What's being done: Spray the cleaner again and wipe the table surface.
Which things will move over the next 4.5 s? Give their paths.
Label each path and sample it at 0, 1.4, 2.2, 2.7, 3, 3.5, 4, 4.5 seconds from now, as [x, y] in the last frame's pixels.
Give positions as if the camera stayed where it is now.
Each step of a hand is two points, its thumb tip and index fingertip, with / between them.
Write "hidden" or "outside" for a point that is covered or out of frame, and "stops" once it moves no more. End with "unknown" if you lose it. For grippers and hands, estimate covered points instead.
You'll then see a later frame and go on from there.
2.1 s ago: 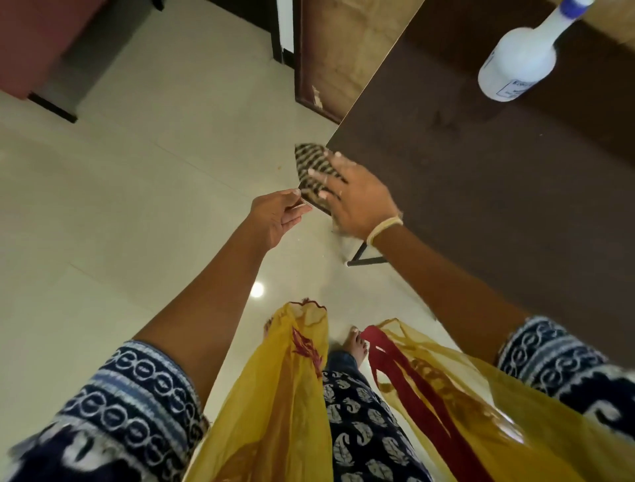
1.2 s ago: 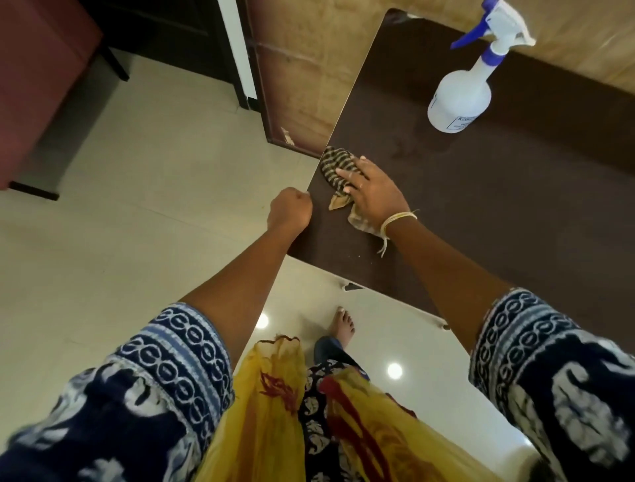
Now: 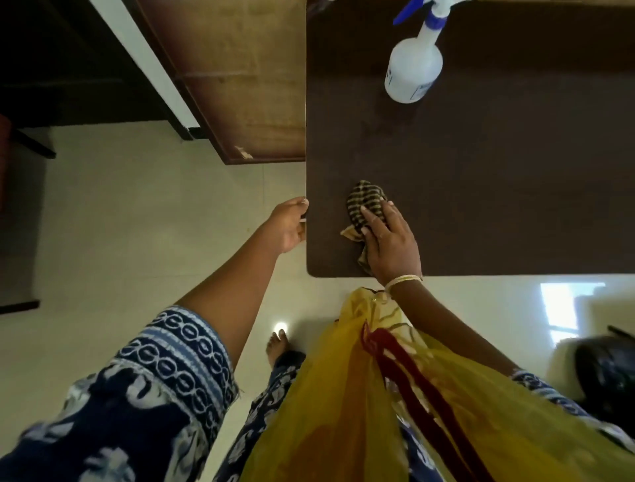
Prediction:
striped brown and black cloth: [364, 209] [296, 46] [295, 20] outside [296, 64] [295, 42] [299, 59] [339, 114]
left hand: [308, 206]/[318, 205] [282, 77]/[301, 91] [312, 65]/[315, 67] [310, 72]/[312, 72] [306, 86]/[312, 79] [295, 86]/[311, 95] [277, 128]/[313, 147] [269, 172]/[311, 194]
right hand: [369, 229]/[369, 211] [302, 54]/[301, 43] [299, 23]/[302, 20] [299, 5]/[308, 4] [300, 69]/[304, 70] [292, 47]/[306, 49] [292, 61]/[312, 55] [287, 140]/[304, 143]

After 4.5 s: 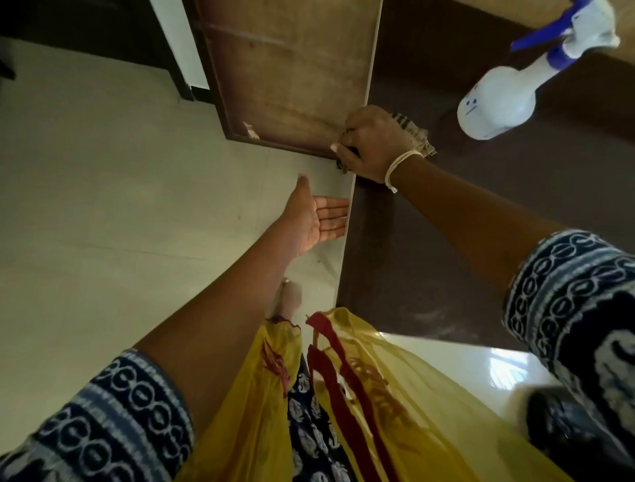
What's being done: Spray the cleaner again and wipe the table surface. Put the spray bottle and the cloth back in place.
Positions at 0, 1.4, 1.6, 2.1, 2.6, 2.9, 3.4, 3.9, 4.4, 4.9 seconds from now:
striped brown and black cloth: [407, 131] [452, 342] [449, 346] [346, 325] [459, 316] [534, 324] [628, 338] [532, 320] [408, 362] [479, 296]
left hand: [306, 180]/[349, 216] [398, 358]/[397, 339] [377, 351]/[384, 344] [329, 324]/[336, 319] [423, 360]/[425, 326] [506, 366]/[512, 332] [542, 378]/[540, 343] [465, 369]/[454, 333] [399, 360]/[388, 327] [466, 297]/[459, 271]
right hand: [336, 146]/[351, 153] [460, 354]/[448, 346] [458, 345]/[448, 332] [355, 328]/[339, 298] [466, 332]/[470, 302] [538, 340]/[541, 314] outside [515, 323]/[538, 306] [411, 340]/[395, 316] [496, 242]/[473, 239]

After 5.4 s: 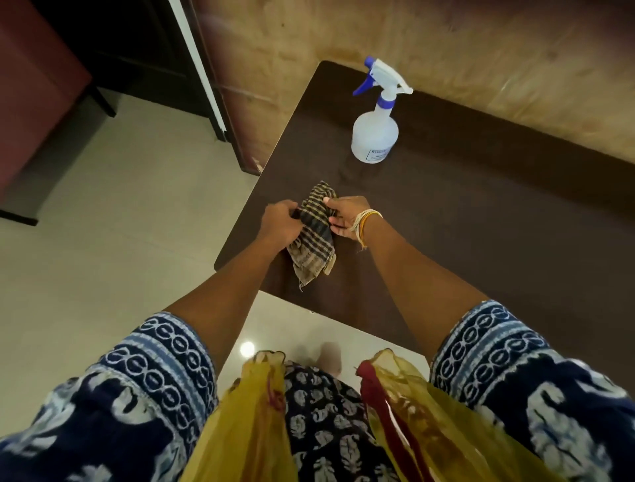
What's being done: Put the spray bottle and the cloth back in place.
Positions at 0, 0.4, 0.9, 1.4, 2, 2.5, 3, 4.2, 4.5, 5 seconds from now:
white spray bottle with blue trigger: [376, 129] [376, 129] [375, 142] [477, 196] outside outside outside stops
left hand: [296, 220]/[297, 206] [335, 155]/[335, 142] [368, 146]/[362, 128] [467, 201]/[459, 177] outside outside outside outside [602, 269]/[598, 239] [411, 254]/[398, 233]
right hand: [324, 201]/[326, 205] [373, 140]/[386, 140] [379, 117]/[387, 114] [514, 165]/[515, 168] outside outside outside outside [630, 248]/[621, 238] [441, 242]/[432, 233]

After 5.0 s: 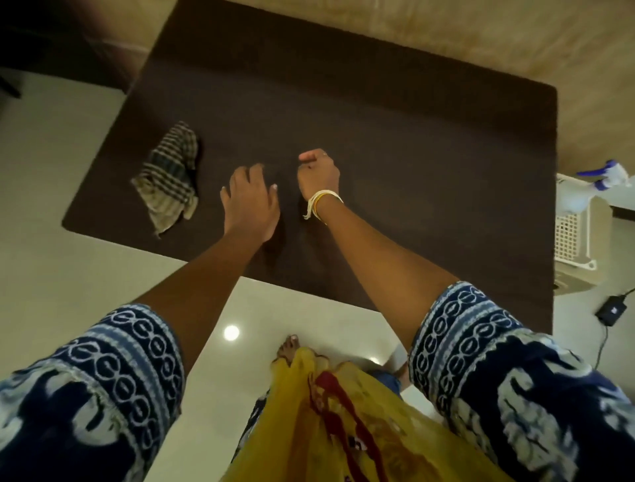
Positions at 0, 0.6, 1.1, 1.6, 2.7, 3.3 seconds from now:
striped brown and black cloth: [169, 179] [195, 174] [282, 175] [455, 205] [590, 226] [543, 241]
left hand: [266, 185]/[253, 164] [193, 178]/[157, 177] [282, 175]/[284, 169] [505, 216]/[484, 204] outside/[594, 217] [544, 229]/[544, 215]
right hand: [304, 170]/[295, 162] [214, 171]/[209, 165] [286, 159]/[283, 162] [496, 190]/[473, 190] outside/[623, 212] [585, 234]/[579, 239]

